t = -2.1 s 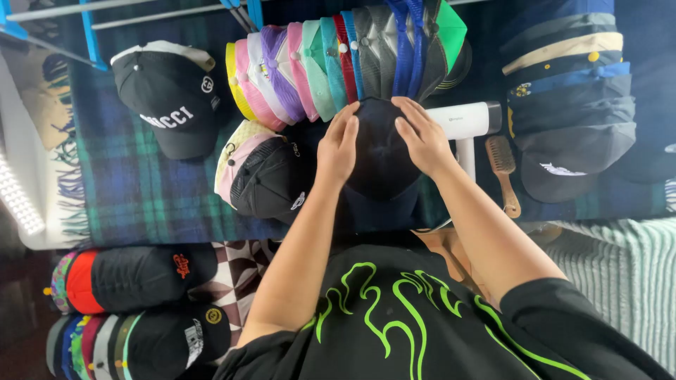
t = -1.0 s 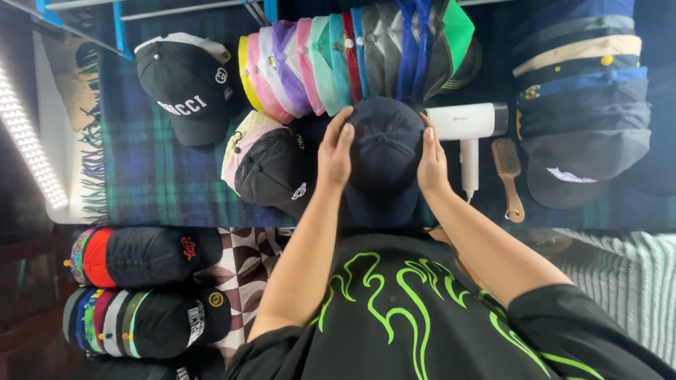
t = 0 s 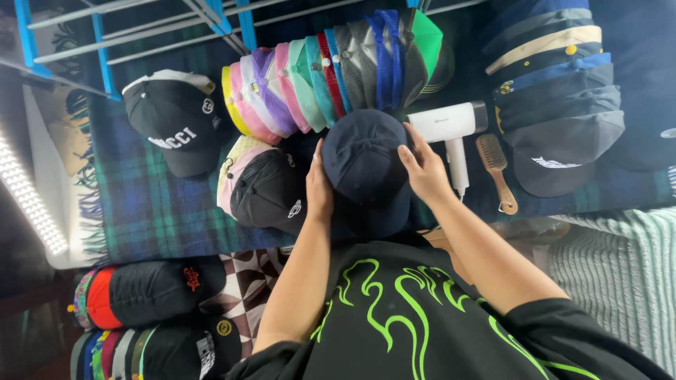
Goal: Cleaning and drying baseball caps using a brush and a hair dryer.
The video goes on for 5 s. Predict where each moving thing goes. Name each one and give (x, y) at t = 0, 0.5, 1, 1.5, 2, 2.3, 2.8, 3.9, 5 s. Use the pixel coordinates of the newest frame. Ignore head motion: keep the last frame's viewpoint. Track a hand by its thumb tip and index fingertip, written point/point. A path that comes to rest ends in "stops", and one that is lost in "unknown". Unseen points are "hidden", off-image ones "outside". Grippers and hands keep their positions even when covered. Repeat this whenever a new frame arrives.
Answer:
wooden brush: (495, 171) (493, 167) (447, 143) (375, 120) (349, 119) (323, 116) (294, 161) (423, 160) (402, 203)
left hand: (317, 154)/(322, 139) (367, 214)/(349, 199) (368, 211)/(322, 192) (368, 209)/(325, 184) (367, 212)/(327, 189) (359, 218)/(339, 199) (358, 222)/(347, 212) (361, 212)/(346, 193) (348, 202)/(343, 190)
right hand: (403, 150)/(407, 127) (502, 197)/(509, 181) (452, 184)/(464, 159) (408, 128)/(426, 129) (387, 122)/(381, 113) (362, 100)/(338, 109) (306, 138)/(307, 142) (420, 179)/(428, 164) (391, 226)/(407, 211)

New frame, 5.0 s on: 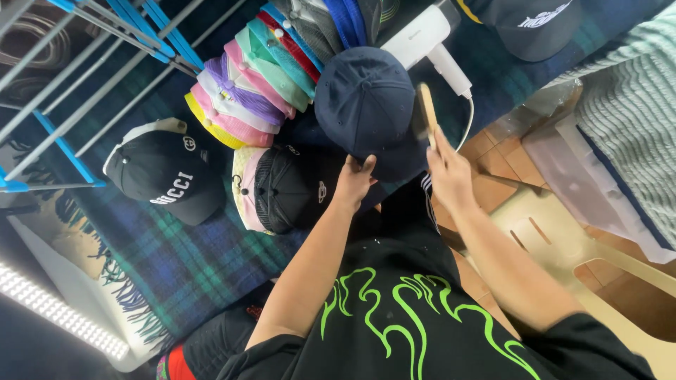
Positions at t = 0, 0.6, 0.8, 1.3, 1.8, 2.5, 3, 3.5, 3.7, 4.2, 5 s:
navy blue baseball cap: (368, 108) (368, 102) (369, 103) (368, 108) (366, 107) (369, 110) (373, 121) (391, 127) (380, 108) (372, 105) (367, 109)
wooden brush: (429, 120) (361, 166) (368, 170) (425, 177) (489, 151) (472, 107) (328, 74) (294, 94) (349, 45) (374, 38) (473, 5)
left hand: (373, 154)/(362, 149) (337, 162)/(376, 156) (331, 165)/(376, 160) (372, 162)/(385, 165) (374, 162)/(380, 167) (377, 163)/(382, 169) (378, 165)/(380, 169) (383, 168)/(382, 172) (379, 167)/(388, 168) (398, 168)/(396, 169) (395, 172)/(395, 172)
right hand: (428, 152)/(435, 130) (383, 172)/(366, 167) (385, 177)/(374, 171) (416, 210)/(421, 186) (436, 173)/(446, 146) (439, 115)/(438, 89) (407, 107)/(395, 98) (401, 96)/(390, 92) (367, 44)/(348, 47) (349, 28)/(327, 32) (429, 66)/(413, 54)

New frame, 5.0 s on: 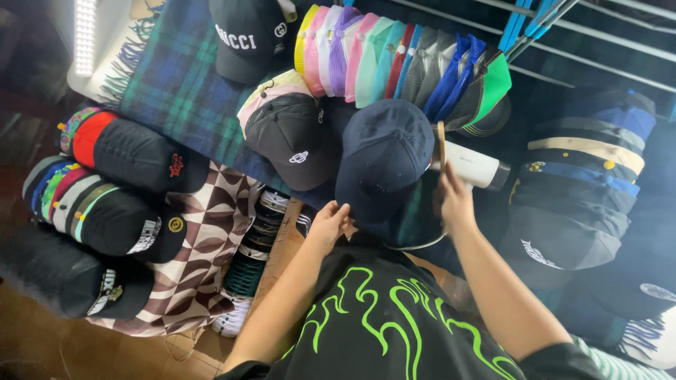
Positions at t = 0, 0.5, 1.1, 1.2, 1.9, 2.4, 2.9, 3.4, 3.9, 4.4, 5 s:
navy blue baseball cap: (386, 153) (386, 151) (387, 152) (387, 152) (386, 151) (382, 152) (380, 154) (380, 154) (379, 154) (377, 154) (373, 166)
wooden brush: (440, 156) (497, 202) (486, 215) (471, 227) stops
white hair dryer: (472, 169) (472, 169) (472, 169) (470, 167) (494, 154) (482, 151) (469, 117) (463, 108) (452, 115) (446, 103) (403, 124)
left hand: (347, 205)/(348, 205) (349, 204)/(349, 205) (351, 205)/(347, 201) (351, 204)/(347, 201) (358, 201)/(340, 185) (355, 200)/(335, 178) stops
right hand: (440, 179)/(443, 162) (489, 225)/(487, 218) (464, 229)/(489, 207) (446, 216)/(474, 200) (472, 199)/(495, 174) (472, 203)/(485, 169) (478, 178)/(498, 135) (480, 171)/(490, 124) (478, 179)/(481, 134) (474, 167)/(476, 123) (439, 172)/(429, 133)

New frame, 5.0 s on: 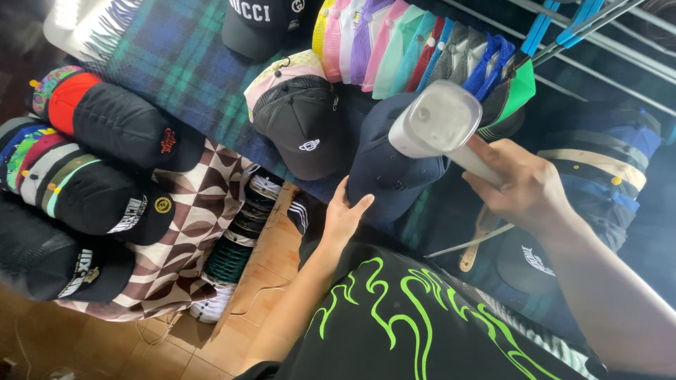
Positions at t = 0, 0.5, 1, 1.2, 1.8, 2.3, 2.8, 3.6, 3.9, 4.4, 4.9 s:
navy blue baseball cap: (393, 164) (395, 163) (391, 168) (389, 178) (401, 149) (403, 152) (396, 150) (396, 150) (401, 150) stops
white hair dryer: (435, 125) (371, 89) (312, 108) (301, 133) (370, 45) (513, 101) (498, 178) (489, 194) (485, 204) (462, 214) (443, 223)
left hand: (371, 197)/(350, 176) (364, 195)/(354, 180) (353, 195)/(352, 183) (355, 196)/(350, 182) (351, 198)/(349, 185) (359, 189)/(349, 179) (359, 173)/(349, 155) (362, 174)/(360, 167) (366, 178)/(362, 180) (369, 182)/(369, 182) (369, 185)/(371, 184)
right hand: (472, 179)/(470, 138) (425, 137)/(403, 90) (349, 118)/(323, 104) (326, 123)/(317, 132) (399, 51)/(391, 23) (514, 159)/(542, 121) (473, 223)/(483, 210) (452, 232)/(470, 221) (440, 228)/(457, 224) (416, 235)/(434, 234) (399, 233)/(413, 238)

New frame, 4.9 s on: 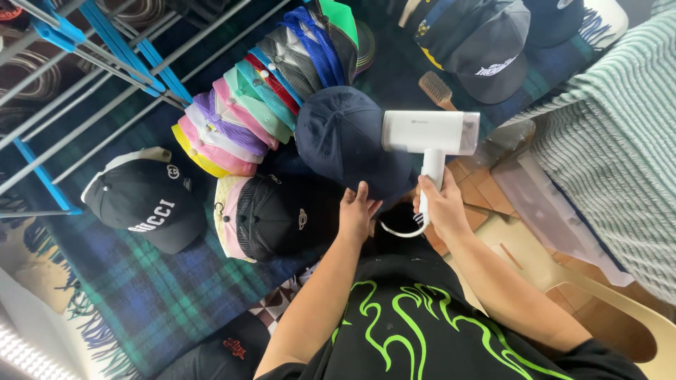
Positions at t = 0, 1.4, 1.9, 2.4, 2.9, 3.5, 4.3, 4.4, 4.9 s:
white hair dryer: (431, 134) (357, 220) (414, 191) (430, 148) (429, 142) (429, 132) (320, 217) (313, 216) (381, 214)
left hand: (362, 183)/(362, 180) (339, 194)/(376, 196) (344, 187)/(367, 193) (337, 186)/(356, 195) (335, 186)/(354, 197) (337, 189)/(354, 199) (335, 198)/(355, 203) (335, 197)/(356, 201) (335, 193)/(355, 197)
right hand: (421, 177)/(430, 165) (389, 247)/(379, 215) (418, 229)/(430, 214) (428, 187)/(434, 180) (426, 182)/(429, 176) (428, 172)/(431, 167) (363, 233)/(345, 213) (355, 235)/(336, 211) (402, 241)/(404, 218)

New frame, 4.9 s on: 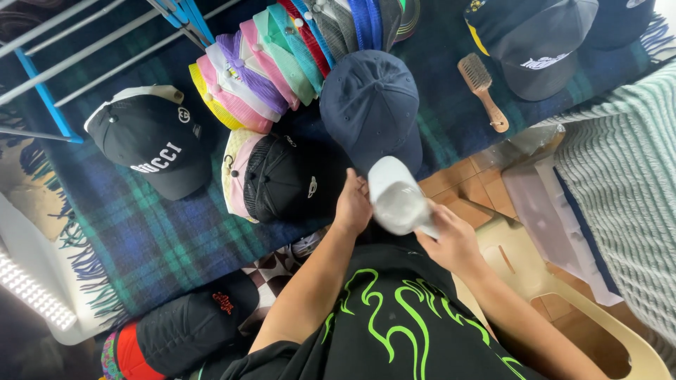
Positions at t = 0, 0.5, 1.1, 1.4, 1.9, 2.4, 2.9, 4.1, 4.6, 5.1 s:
navy blue baseball cap: (371, 110) (368, 111) (371, 113) (370, 114) (370, 113) (374, 116) (371, 118) (372, 73) (371, 50) (302, 55)
wooden brush: (482, 90) (482, 90) (482, 90) (482, 90) (482, 90) (482, 90) hidden (487, 89) (507, 22) (449, 98)
white hair dryer: (397, 196) (473, 138) (486, 112) (485, 100) (427, 52) outside (475, 21) (516, 24) stops
left hand: (351, 167)/(370, 175) (359, 169)/(363, 184) (374, 175)/(371, 181) (375, 175)/(373, 180) (375, 174)/(374, 178) (377, 173)/(377, 175) (366, 170)/(363, 169) (385, 152)/(358, 123) (402, 116)/(405, 103) (348, 168)/(382, 37)
right hand: (414, 228)/(421, 204) (445, 179)/(454, 175) (448, 155)/(450, 149) (448, 153)/(452, 159) (441, 124)/(456, 88) (465, 66)/(474, 49) (457, 81)/(456, 85) (490, 123)/(495, 104) (517, 66)/(492, 52) (470, 110)/(452, 99)

